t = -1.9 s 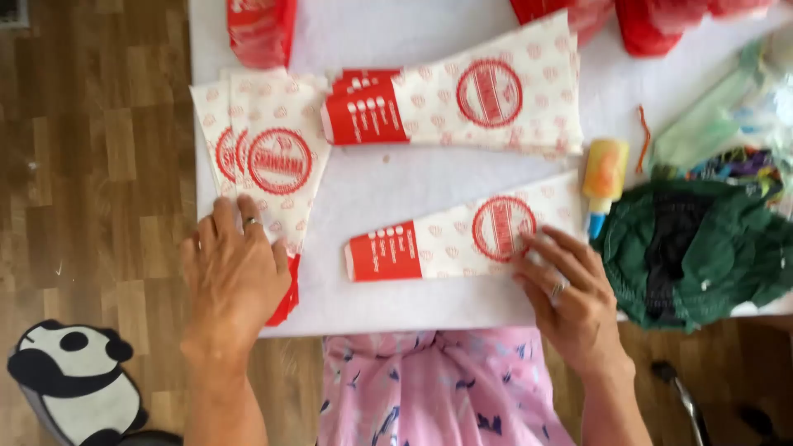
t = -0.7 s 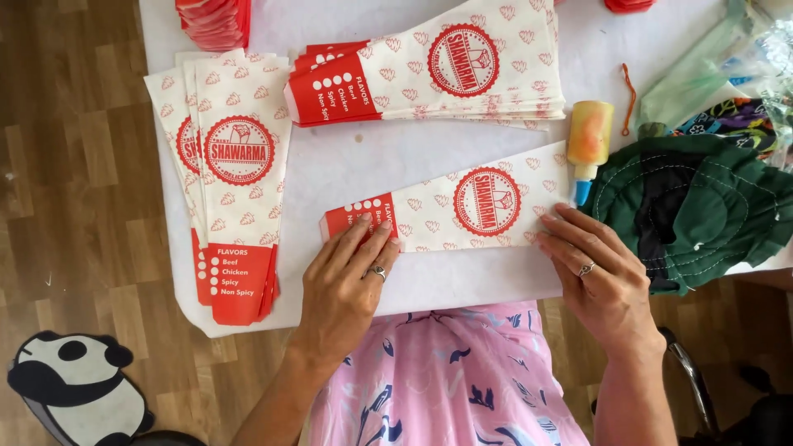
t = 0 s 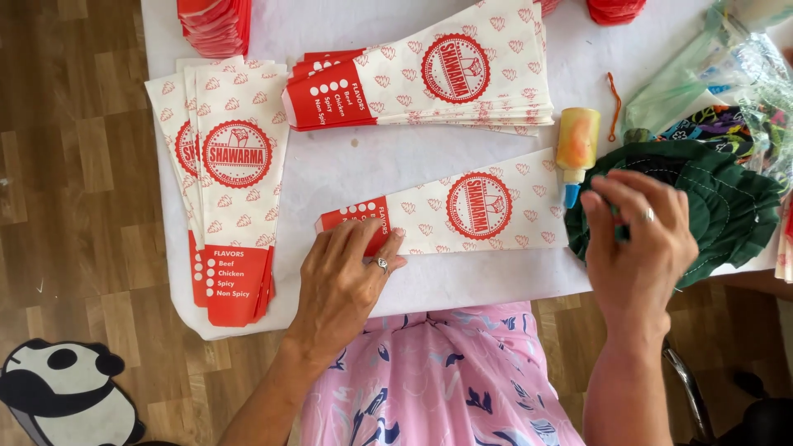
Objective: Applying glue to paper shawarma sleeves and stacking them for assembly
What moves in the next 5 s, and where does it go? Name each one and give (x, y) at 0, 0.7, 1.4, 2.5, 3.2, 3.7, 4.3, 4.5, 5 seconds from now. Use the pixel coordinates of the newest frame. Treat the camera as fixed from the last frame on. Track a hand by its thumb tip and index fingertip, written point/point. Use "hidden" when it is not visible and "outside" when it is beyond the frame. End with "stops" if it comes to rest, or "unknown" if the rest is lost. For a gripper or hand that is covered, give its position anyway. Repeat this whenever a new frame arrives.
yellow glue bottle with blue tip: (576, 146) (578, 137) (621, 253) (535, 249) (418, 235) (594, 146) stops
left hand: (401, 258)/(403, 233) (381, 240)/(376, 250) (385, 225)/(382, 225) (383, 212)/(378, 213) (384, 208)/(378, 214) (389, 249)/(395, 237) (383, 248)/(389, 243) (392, 243)/(391, 239) (401, 252)/(414, 232)
right hand: (590, 194)/(597, 183) (564, 148)/(624, 102) (606, 263)/(646, 248) (535, 259)/(560, 241) (417, 249)/(434, 214) (625, 126)/(620, 105) (545, 240)/(540, 235) (548, 229)/(539, 237) (539, 238)/(540, 238)

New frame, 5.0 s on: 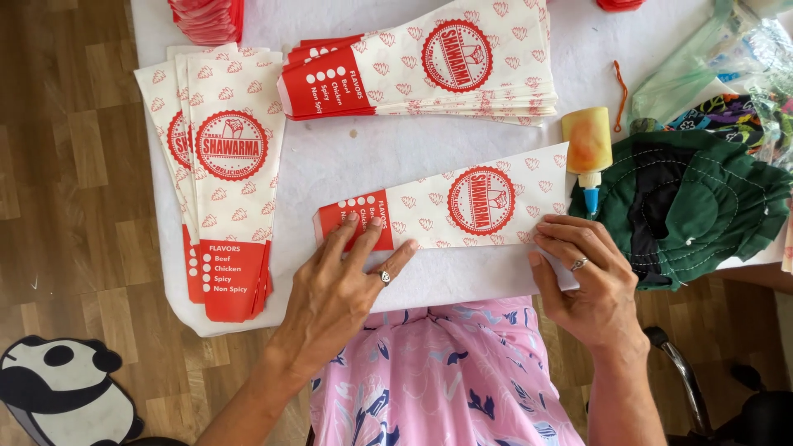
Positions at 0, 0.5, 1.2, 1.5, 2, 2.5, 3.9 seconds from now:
red and white paper shawarma sleeve: (449, 207) (449, 208) (449, 208) (453, 209) (446, 210) (447, 212) (242, 211)
red and white paper shawarma sleeve: (423, 64) (423, 64) (423, 64) (423, 64) (423, 64) (423, 64) (442, 126)
left hand: (393, 260)/(406, 239) (395, 274)/(408, 244) (413, 265)/(405, 250) (481, 214)/(476, 169) (329, 265)/(310, 210) (405, 243)/(397, 194) (233, 244)/(183, 219)
right hand: (534, 244)/(536, 244) (540, 237)/(537, 226) (504, 202)/(527, 155) (509, 204)/(533, 154) (473, 207)/(498, 157) (501, 201)/(535, 154) (497, 170)/(474, 167)

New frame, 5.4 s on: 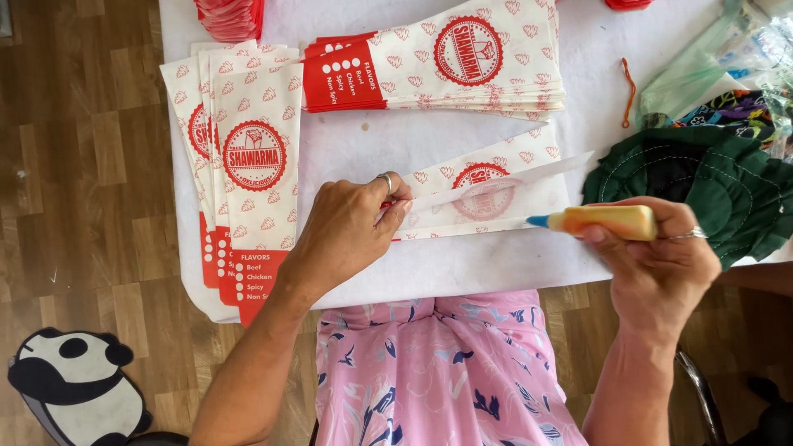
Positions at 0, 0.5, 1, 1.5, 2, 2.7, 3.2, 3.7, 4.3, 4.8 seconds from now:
yellow glue bottle with blue tip: (602, 222) (621, 220) (541, 230) (383, 243) (650, 183) (617, 188) stops
left hand: (404, 205)/(398, 206) (401, 202)/(396, 205) (397, 205)/(393, 202) (383, 199)/(391, 203) (408, 221)/(406, 221) (402, 212)/(398, 203) stops
right hand: (588, 233)/(624, 212) (608, 226)/(647, 210) (534, 238)/(561, 216) (378, 255)/(392, 228) (670, 162)/(706, 149) (534, 217)/(535, 214) (707, 222)/(723, 209) (712, 238)/(742, 210) (681, 256)/(708, 268) (716, 281)/(715, 272)

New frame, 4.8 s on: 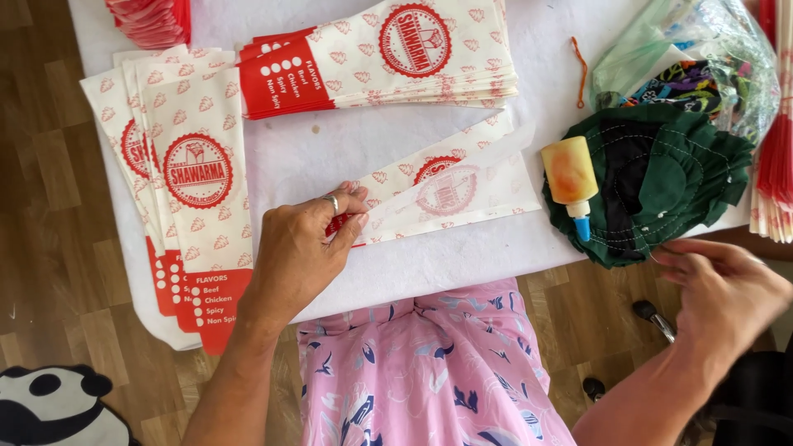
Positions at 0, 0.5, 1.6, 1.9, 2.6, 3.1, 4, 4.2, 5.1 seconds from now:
red and white paper shawarma sleeve: (416, 196) (419, 197) (425, 198) (426, 200) (421, 204) (417, 202) (411, 201) (410, 202) (429, 210)
left hand: (357, 222)/(359, 213) (370, 241)/(372, 237) (364, 242)/(368, 240) (374, 260)/(372, 240) (404, 282)/(401, 237) (402, 280)/(399, 236) (398, 258)/(392, 235) (418, 230)/(421, 181) (354, 250)/(307, 198)
right hand: (681, 257)/(680, 248) (513, 215)/(514, 209) (512, 214)/(508, 215) (515, 222)/(508, 216) (490, 222)/(483, 203) (497, 177)/(508, 124) (424, 206)/(444, 139) (426, 210)/(437, 140) (518, 213)/(499, 162)

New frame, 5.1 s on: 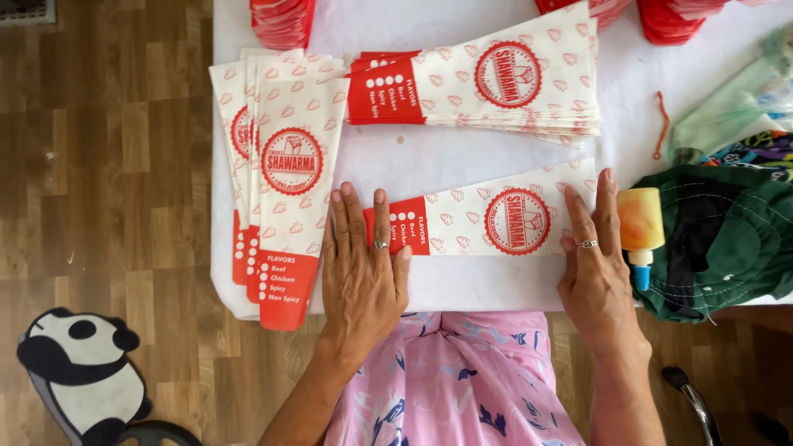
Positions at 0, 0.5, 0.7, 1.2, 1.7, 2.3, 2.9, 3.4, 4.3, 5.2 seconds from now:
yellow glue bottle with blue tip: (639, 227) (639, 227) (639, 227) (639, 227) (639, 227) (635, 219) (743, 262) (708, 262) (640, 257) (646, 260)
red and white paper shawarma sleeve: (484, 223) (470, 228) (466, 230) (463, 291) (285, 206) (296, 193) stops
red and white paper shawarma sleeve: (476, 81) (476, 81) (476, 81) (476, 81) (474, 155) (492, 217) (500, 211) stops
left hand: (408, 249)/(377, 192) (420, 269)/(465, 245) (455, 297)/(454, 248) (431, 331)/(440, 314) (270, 227)/(265, 220) (439, 253)/(441, 233) (442, 245)/(434, 232) (441, 249)/(441, 229) (444, 214)/(431, 216) (435, 207)/(431, 210)
right hand: (573, 241)/(567, 188) (580, 239)/(576, 228) (573, 247)/(589, 230) (633, 190)/(631, 176) (516, 176)/(487, 168) (637, 233)/(669, 199) (751, 270)/(780, 250) (717, 269)/(755, 267) (632, 264)/(671, 254) (645, 264)/(683, 267)

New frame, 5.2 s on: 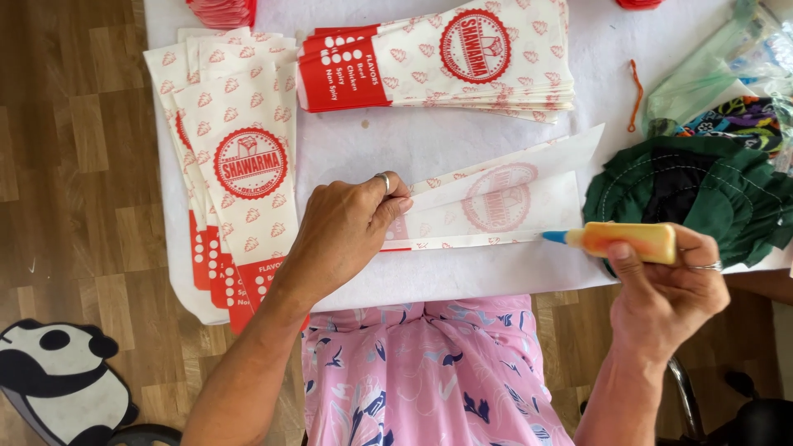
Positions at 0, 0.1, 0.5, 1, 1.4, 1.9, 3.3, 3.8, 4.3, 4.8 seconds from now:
yellow glue bottle with blue tip: (621, 242) (587, 242) (446, 249) (608, 211) (644, 223) (646, 235) stops
red and white paper shawarma sleeve: (465, 207) (462, 208) (454, 209) (450, 211) (458, 206) (458, 209) (455, 213) (453, 215) (457, 214) (449, 213)
left hand: (403, 203)/(399, 206) (401, 201)/(395, 209) (390, 195)/(394, 212) (393, 209)/(386, 213) (405, 244)/(400, 240) (397, 247)/(402, 243) (426, 290)/(428, 247) (414, 291)/(404, 257) (462, 237)/(448, 179) (398, 250)/(351, 201)
right hand: (619, 246)/(657, 246) (582, 249)/(614, 243) (434, 260)/(460, 235) (611, 211)/(668, 189) (665, 207)/(665, 205) (552, 236)/(546, 232) (538, 233)/(527, 221) (486, 241)/(532, 151) (488, 251)/(538, 150) (497, 228)/(543, 143)

